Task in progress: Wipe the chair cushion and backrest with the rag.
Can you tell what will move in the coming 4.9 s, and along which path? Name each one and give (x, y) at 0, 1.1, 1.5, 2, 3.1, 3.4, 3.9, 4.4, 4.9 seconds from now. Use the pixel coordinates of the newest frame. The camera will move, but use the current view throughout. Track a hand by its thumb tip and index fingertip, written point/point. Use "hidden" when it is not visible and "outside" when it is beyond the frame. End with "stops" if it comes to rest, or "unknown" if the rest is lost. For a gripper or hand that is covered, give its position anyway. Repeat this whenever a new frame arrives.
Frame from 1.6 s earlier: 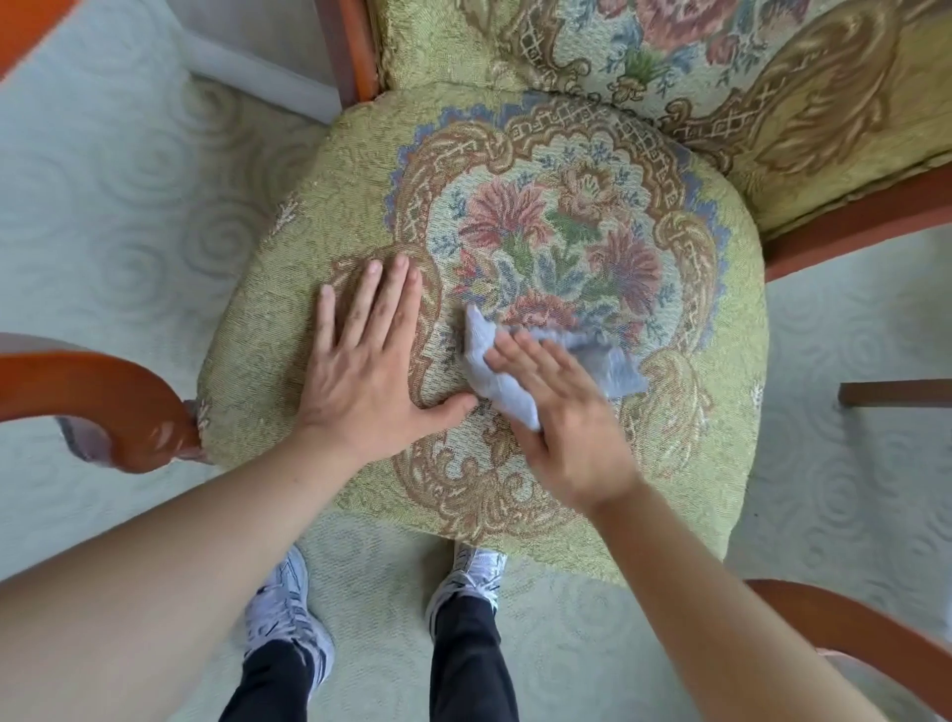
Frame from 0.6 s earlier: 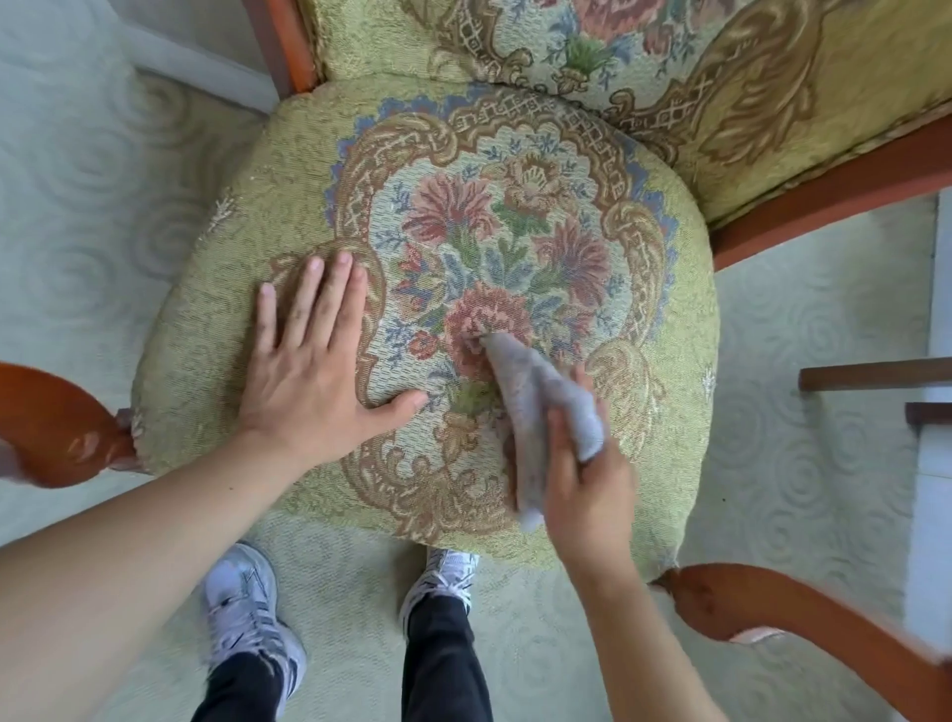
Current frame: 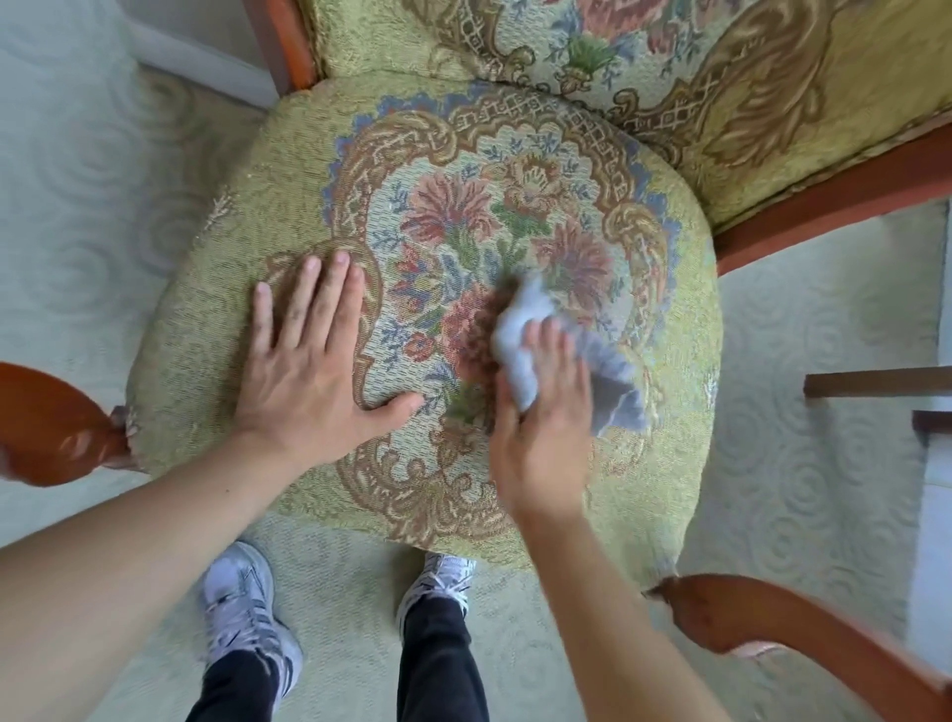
light blue-gray rag: (562, 354) (316, 119) (226, 207) (261, 39) (359, 158) (406, 346) (690, 289) (691, 333) (764, 332)
left hand: (420, 387)/(348, 266) (315, 349)/(151, 268) (309, 346)/(149, 274) (309, 348)/(149, 270) (307, 353)/(152, 271) (301, 350)/(147, 271) (478, 381)/(405, 233) (587, 363)/(555, 232) (589, 367)/(556, 243)
right hand: (516, 378)/(539, 325) (236, 155)/(241, 103) (176, 255)/(173, 229) (212, 50)/(233, 50) (302, 197)/(304, 142) (386, 409)/(368, 339) (731, 288)/(703, 272) (657, 342)/(680, 311) (761, 328)/(744, 322)

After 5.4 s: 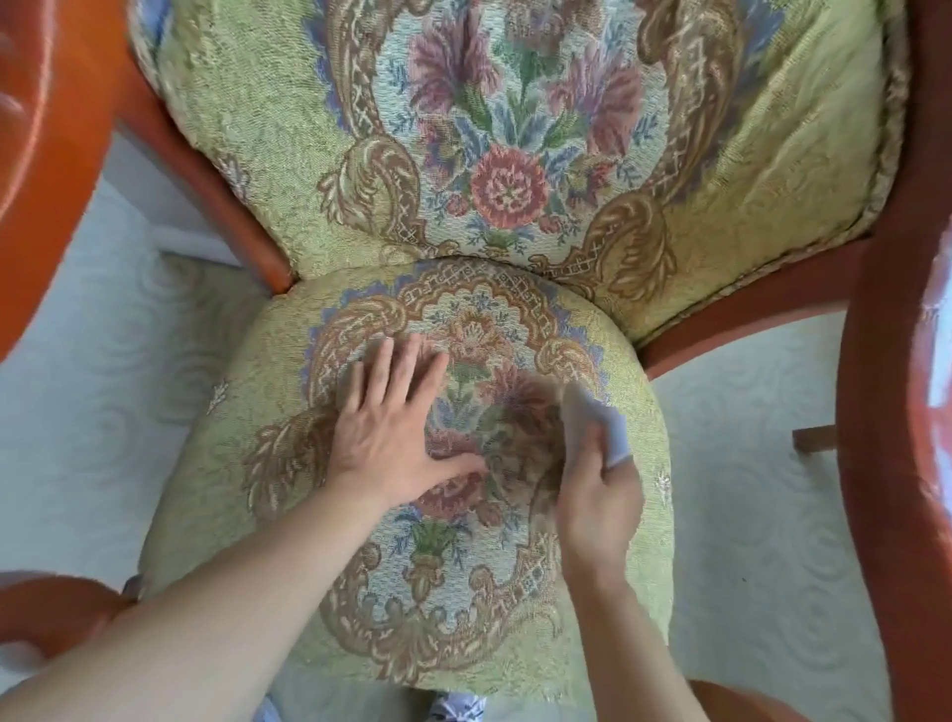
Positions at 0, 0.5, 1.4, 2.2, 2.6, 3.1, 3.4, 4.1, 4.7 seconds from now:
light blue-gray rag: (591, 424) (557, 301) (593, 257) (582, 265) (752, 72) outside outside outside outside
left hand: (490, 454)/(437, 341) (485, 378)/(438, 286) (487, 371)/(410, 291) (481, 381)/(404, 294) (584, 192)/(448, 31) outside outside outside (477, 20)/outside
right hand: (599, 413)/(565, 419) (521, 293)/(541, 280) (602, 259)/(587, 295) (593, 239)/(568, 243) (779, 37)/(735, 29) outside outside outside outside

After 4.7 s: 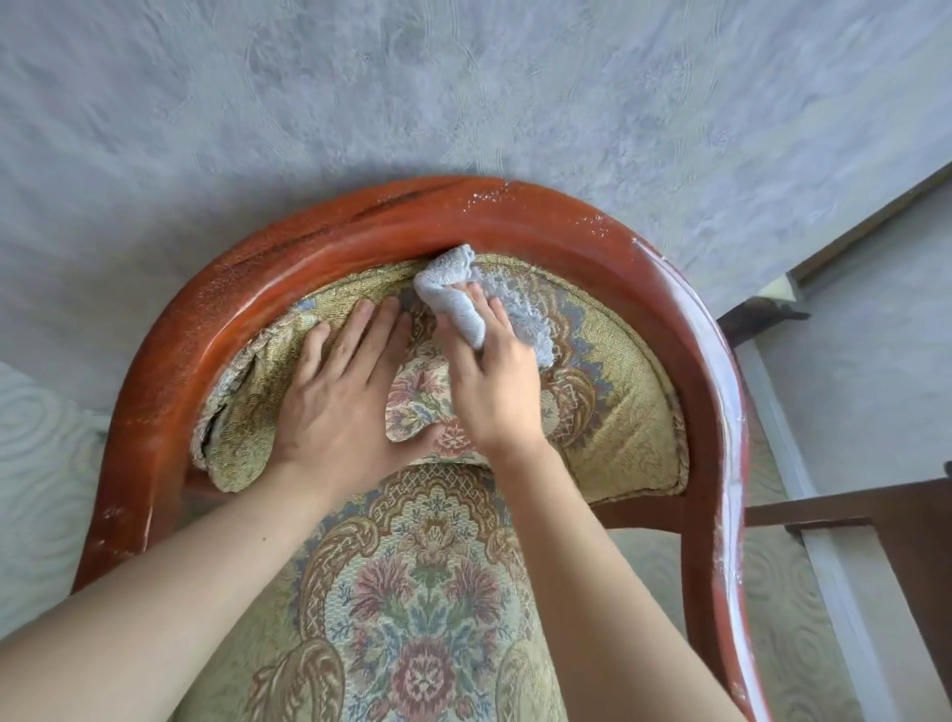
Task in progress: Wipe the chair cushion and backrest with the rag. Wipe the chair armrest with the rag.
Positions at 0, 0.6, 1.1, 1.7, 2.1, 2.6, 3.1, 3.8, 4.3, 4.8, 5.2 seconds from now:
light blue-gray rag: (476, 302) (514, 314) (473, 371) (725, 285) (627, 249) (416, 218) (591, 248) (394, 235) (399, 235) (621, 269) (553, 243)
left hand: (438, 419)/(391, 313) (440, 424)/(395, 313) (384, 399)/(373, 341) (377, 264)/(332, 207) (379, 265)/(328, 207) (354, 264)/(322, 221) (380, 261)/(337, 204) (337, 243)/(322, 238) (341, 250)/(323, 232) (380, 257)/(336, 195) (379, 262)/(337, 208)
right hand: (443, 318)/(444, 300) (472, 323)/(508, 285) (507, 344)/(483, 359) (726, 282)/(761, 265) (590, 242)/(641, 215) (376, 260)/(388, 185) (592, 309)/(590, 225) (397, 278)/(361, 210) (406, 288)/(377, 202) (594, 329)/(636, 244) (562, 302)/(549, 219)

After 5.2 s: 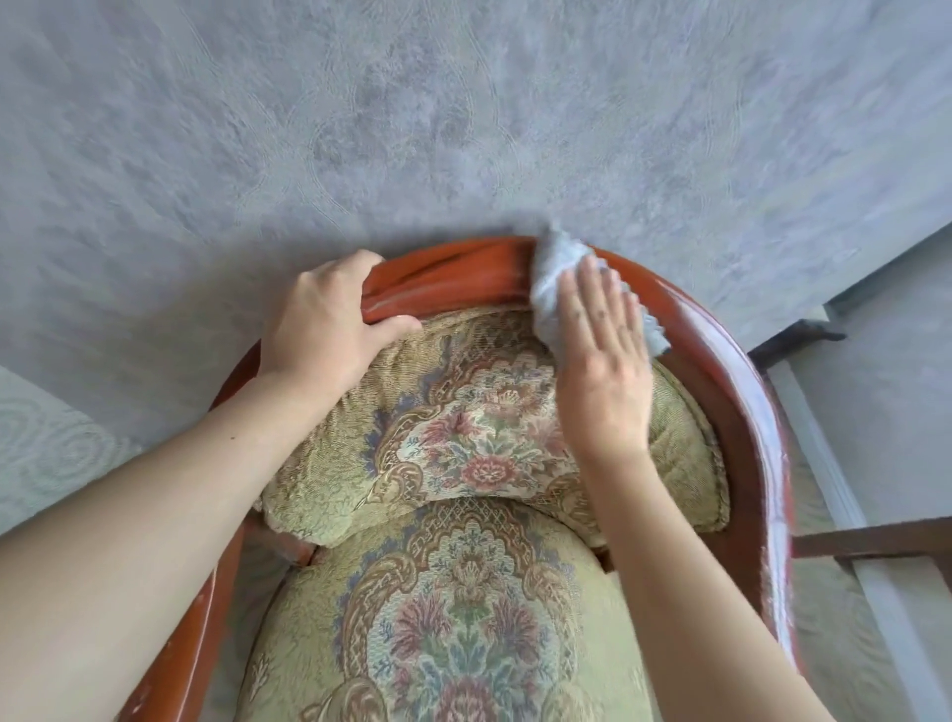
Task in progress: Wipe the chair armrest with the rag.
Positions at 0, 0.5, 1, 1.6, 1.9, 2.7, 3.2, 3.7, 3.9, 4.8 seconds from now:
light blue-gray rag: (588, 295) (618, 303) (591, 272) (564, 281) (635, 287) outside outside outside outside outside
left hand: (425, 318)/(386, 270) (429, 318)/(389, 268) (432, 321)/(385, 269) (425, 320)/(377, 276) (427, 342)/(356, 261) outside outside outside outside outside
right hand: (598, 349)/(584, 273) (595, 376)/(634, 277) (602, 343)/(594, 253) (583, 333)/(563, 261) (642, 359)/(645, 273) outside outside outside outside outside

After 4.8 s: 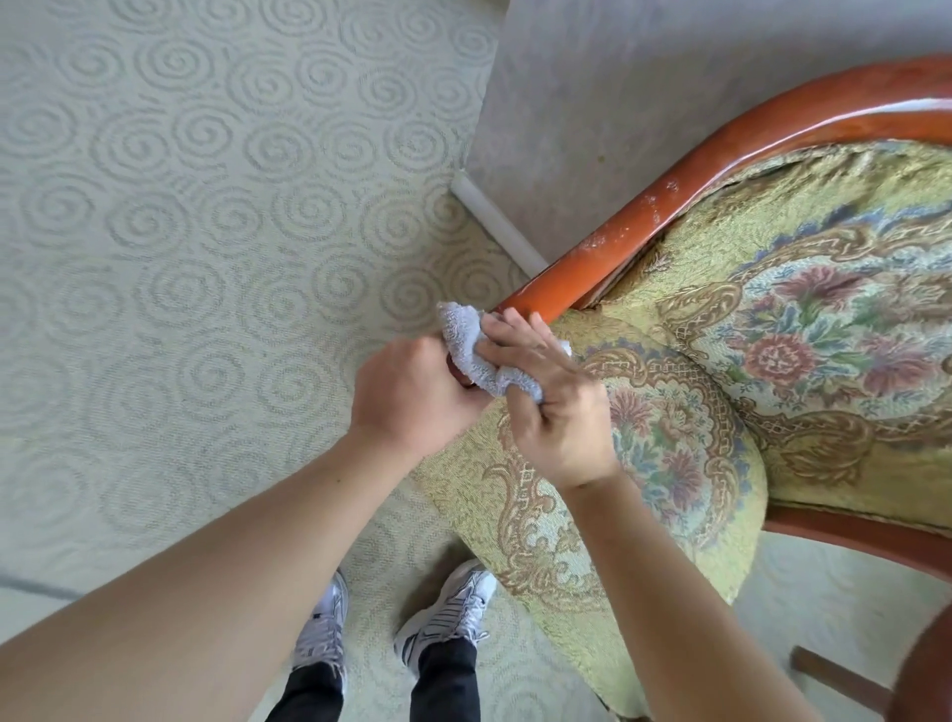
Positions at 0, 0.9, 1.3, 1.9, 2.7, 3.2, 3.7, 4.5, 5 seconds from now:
light blue-gray rag: (491, 354) (555, 273) (717, 221) outside outside (793, 130) (705, 175) (703, 187) outside
left hand: (499, 368)/(465, 368) (552, 348)/(503, 329) (654, 281)/(584, 278) (644, 259)/(575, 274) (661, 250)/(583, 274) (662, 248)/(580, 275) (658, 254)/(584, 277) (655, 254)/(580, 273) (650, 253)/(581, 272)
right hand: (521, 377)/(483, 344) (592, 302)/(582, 255) (745, 229)/(746, 182) (930, 136)/outside outside/(950, 65) (766, 163)/(739, 116) (707, 206)/(675, 160) (684, 221)/(678, 165) (935, 128)/outside

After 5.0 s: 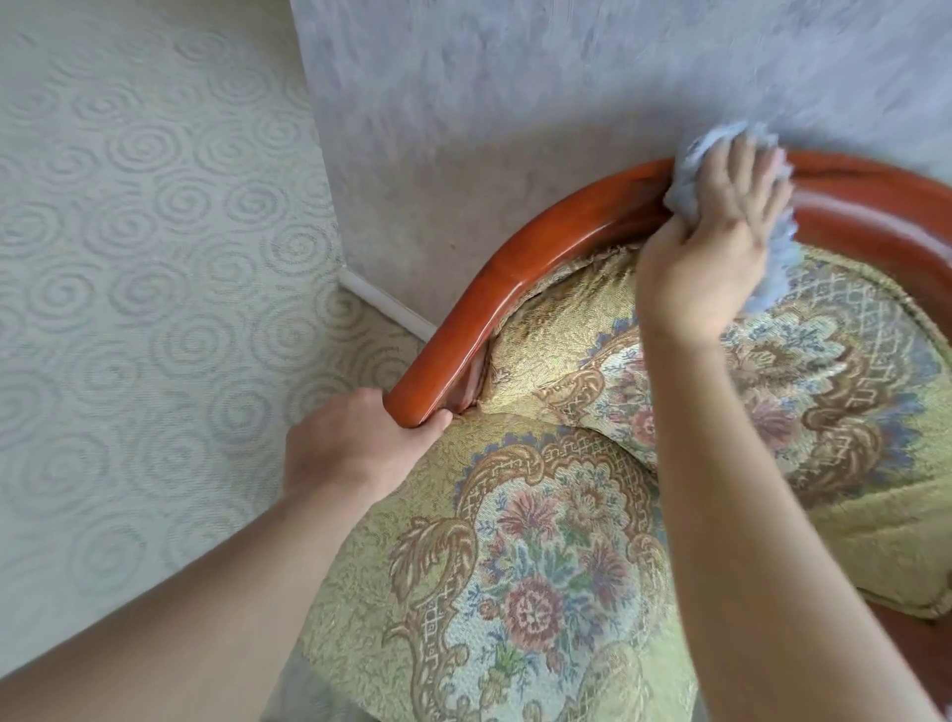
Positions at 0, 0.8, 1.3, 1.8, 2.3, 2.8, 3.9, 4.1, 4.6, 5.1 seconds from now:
light blue-gray rag: (735, 208) (673, 219) (509, 302) (616, 250) (556, 268) (733, 179) outside outside outside outside
left hand: (456, 403)/(394, 434) (455, 401)/(397, 433) (447, 402)/(389, 429) (452, 397)/(398, 432) (446, 400)/(392, 434) (454, 410)/(399, 383) outside outside outside outside
right hand: (685, 233)/(725, 152) (651, 258)/(658, 188) (498, 339)/(480, 290) (652, 296)/(627, 236) (533, 299)/(516, 245) (771, 247)/(754, 164) outside outside outside outside

